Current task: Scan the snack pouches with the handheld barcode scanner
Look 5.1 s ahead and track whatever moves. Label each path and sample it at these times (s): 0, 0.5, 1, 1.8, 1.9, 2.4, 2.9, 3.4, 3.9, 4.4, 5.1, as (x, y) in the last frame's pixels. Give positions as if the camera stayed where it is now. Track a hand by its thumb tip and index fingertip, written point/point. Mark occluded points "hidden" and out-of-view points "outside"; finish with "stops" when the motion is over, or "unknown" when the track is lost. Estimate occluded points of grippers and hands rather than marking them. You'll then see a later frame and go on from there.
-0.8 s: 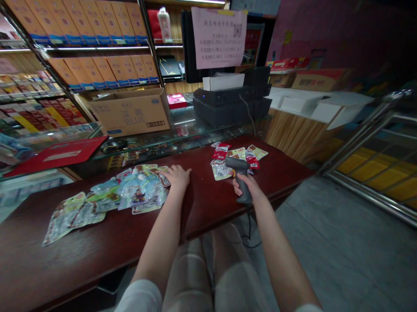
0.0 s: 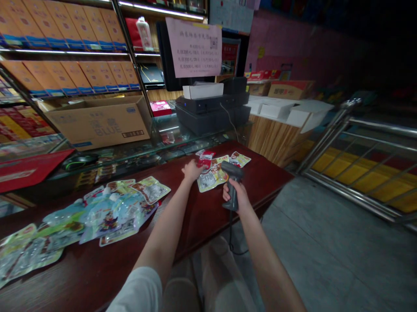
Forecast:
gray handheld barcode scanner: (233, 184) (229, 184) (225, 187) (225, 187) (226, 187) (226, 187) (228, 186) (236, 182) (233, 183) (232, 183) (228, 205)
small red snack packet: (203, 162) (187, 157) (175, 166) (177, 168) (176, 171) (155, 186) (134, 195) (142, 191) stops
small red snack packet: (207, 154) (207, 154) (207, 154) (207, 154) (207, 154) (207, 154) (207, 154) (207, 154) (204, 157) (199, 161) (177, 174)
left hand: (205, 166)/(198, 160) (192, 164)/(188, 160) (180, 164)/(179, 162) (181, 164)/(180, 165) (178, 168)/(174, 166) (172, 177)/(173, 176) (154, 181)/(153, 178) (202, 159)/(199, 154) (204, 156)/(200, 157) (201, 162)/(194, 155) (181, 165)/(185, 163)
right hand: (229, 178)/(228, 181) (224, 180)/(222, 180) (220, 184)/(219, 186) (219, 185)/(222, 188) (220, 184)/(221, 187) (221, 184)/(221, 186) (223, 183)/(222, 183) (233, 177)/(233, 186) (229, 178)/(229, 185) (228, 178)/(228, 184) (221, 203)/(218, 202)

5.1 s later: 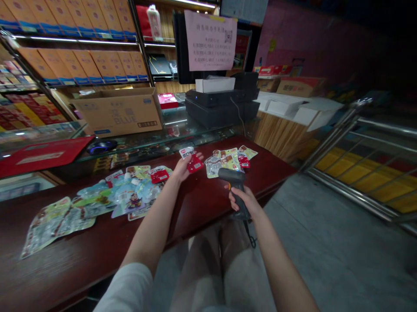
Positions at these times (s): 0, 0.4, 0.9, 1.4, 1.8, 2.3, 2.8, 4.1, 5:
gray handheld barcode scanner: (237, 190) (236, 197) (238, 204) (243, 205) (238, 179) (237, 177) (226, 179) (227, 180) (232, 179)
small red snack packet: (193, 160) (194, 165) (180, 176) (173, 173) (173, 173) (173, 173) (173, 173) hidden hidden
yellow-green snack pouch: (214, 167) (214, 167) (214, 167) (214, 167) (217, 165) (209, 159) (190, 153) (174, 172) hidden
left hand: (193, 154)/(196, 153) (199, 157)/(202, 156) (183, 165)/(175, 155) (199, 167)/(186, 159) (216, 170)/(213, 158) (209, 164)/(203, 161) (190, 155)/(188, 152) (173, 170)/(167, 161) (190, 177)/(182, 174)
right hand: (231, 187)/(227, 187) (229, 194)/(228, 195) (231, 201)/(227, 196) (236, 201)/(232, 198) (233, 179)/(230, 178) (233, 173)/(228, 172) (222, 175)/(217, 176) (224, 178)/(219, 177) (229, 176)/(224, 175)

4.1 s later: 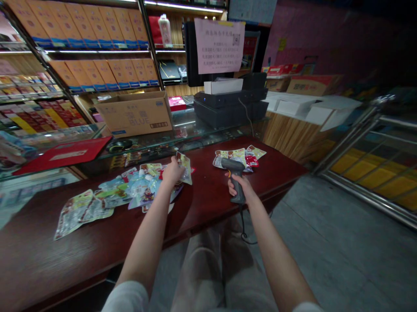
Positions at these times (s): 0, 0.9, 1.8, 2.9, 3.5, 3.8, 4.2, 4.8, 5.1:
gray handheld barcode scanner: (235, 177) (240, 176) (261, 165) (235, 175) (231, 176) (238, 169) (251, 160) (249, 163) (248, 163)
yellow-green snack pouch: (184, 168) hidden (195, 179) stops
yellow-green snack pouch: (235, 156) (235, 156) (229, 158) (195, 147) (193, 148) (192, 160) (184, 163) (180, 169) (180, 169)
yellow-green snack pouch: hidden hidden hidden (227, 170) (227, 170) (227, 170) (227, 170) (238, 166) (233, 163)
left hand: (182, 168)/(177, 159) (199, 175)/(191, 171) (219, 162)/(214, 158) (194, 152)/(189, 146) (192, 154)/(189, 146) (186, 162)/(183, 155) (203, 168)/(200, 160) (225, 169)/(218, 165) (226, 169)/(221, 165)
right hand: (232, 175)/(227, 175) (237, 173)/(232, 172) (259, 163)/(257, 167) (230, 173)/(230, 175) (226, 174)/(226, 175) (233, 167)/(232, 168) (248, 157)/(247, 161) (246, 159)/(245, 162) (246, 159)/(245, 162)

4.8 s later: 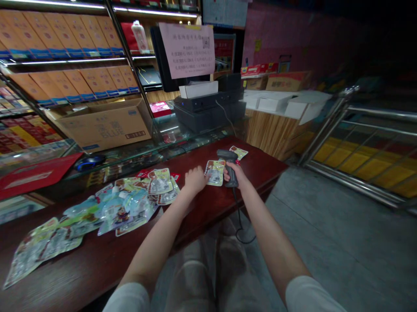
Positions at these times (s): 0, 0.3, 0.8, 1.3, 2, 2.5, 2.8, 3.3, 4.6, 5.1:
gray handheld barcode scanner: (229, 166) (229, 166) (225, 170) (226, 171) (225, 171) (229, 169) (244, 168) (253, 165) (213, 172) (217, 172)
yellow-green snack pouch: (215, 172) (212, 169) (180, 154) (178, 156) (159, 178) (152, 183) (147, 186) stops
small red snack packet: (232, 163) (232, 163) (232, 163) (232, 163) (232, 163) (232, 163) (232, 163) (232, 163) (180, 155) (182, 155)
left hand: (207, 175)/(200, 171) (209, 174)/(204, 170) (184, 160)/(176, 160) (183, 161)/(174, 159) (170, 167)/(166, 158) (176, 177)/(171, 176) (174, 177)/(172, 174) (231, 162)/(222, 159) (184, 156)/(181, 152) (183, 160)/(184, 155)
right hand: (225, 163)/(226, 165) (225, 162)/(226, 166) (222, 167)/(218, 170) (221, 169)/(221, 172) (221, 169)/(218, 170) (226, 166)/(223, 167) (242, 166)/(239, 169) (251, 162)/(247, 162) (208, 170)/(208, 172) (212, 171)/(209, 171)

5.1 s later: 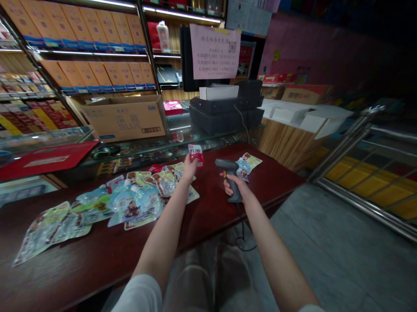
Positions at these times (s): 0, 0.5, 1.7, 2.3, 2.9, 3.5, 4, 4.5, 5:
gray handheld barcode scanner: (231, 178) (235, 176) (265, 175) (254, 173) (234, 175) (234, 176) (236, 175) (272, 172) (274, 174)
small red snack packet: (196, 155) (188, 187) (185, 190) stops
light blue spouted pouch: (243, 167) (243, 167) (237, 164) (216, 151) (196, 154) (196, 152) (186, 177) stops
left hand: (196, 160)/(197, 155) (186, 178)/(186, 169) (240, 176)/(229, 164) (218, 165)/(208, 152) (201, 167)/(194, 157) (199, 166)/(195, 157) (175, 181)/(165, 167) (208, 179)/(200, 174) (245, 173)/(236, 158)
right hand: (227, 175)/(222, 175) (232, 173)/(226, 173) (262, 171)/(256, 170) (251, 170)/(245, 169) (230, 173)/(225, 173) (231, 174)/(226, 174) (234, 173)/(227, 171) (267, 170)/(261, 169) (272, 169)/(265, 169)

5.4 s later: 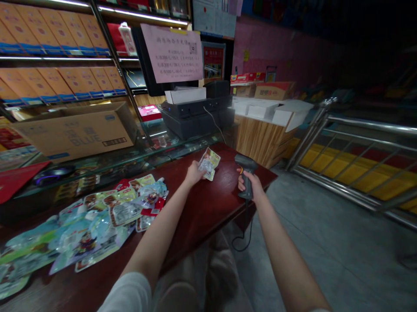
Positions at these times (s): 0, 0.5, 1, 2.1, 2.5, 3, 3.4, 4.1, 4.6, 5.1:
gray handheld barcode scanner: (246, 174) (207, 187) (192, 194) (193, 192) (194, 190) (186, 190) (180, 196) (130, 212) (108, 209) (122, 210)
yellow-green snack pouch: (208, 163) (157, 171) hidden (142, 191) (138, 190) (142, 193) (142, 193) (146, 191) (149, 190) (181, 167)
left hand: (208, 172)/(201, 167) (162, 181)/(154, 173) unknown
right hand: (243, 171)/(239, 170) (202, 187)/(197, 185) (186, 193)/(185, 195) (188, 193)/(185, 191) (194, 186)/(187, 189) (185, 191)/(187, 189) (182, 196)/(185, 190) (182, 188)/(184, 185) (149, 188)/(159, 184) (183, 161)/(189, 158)

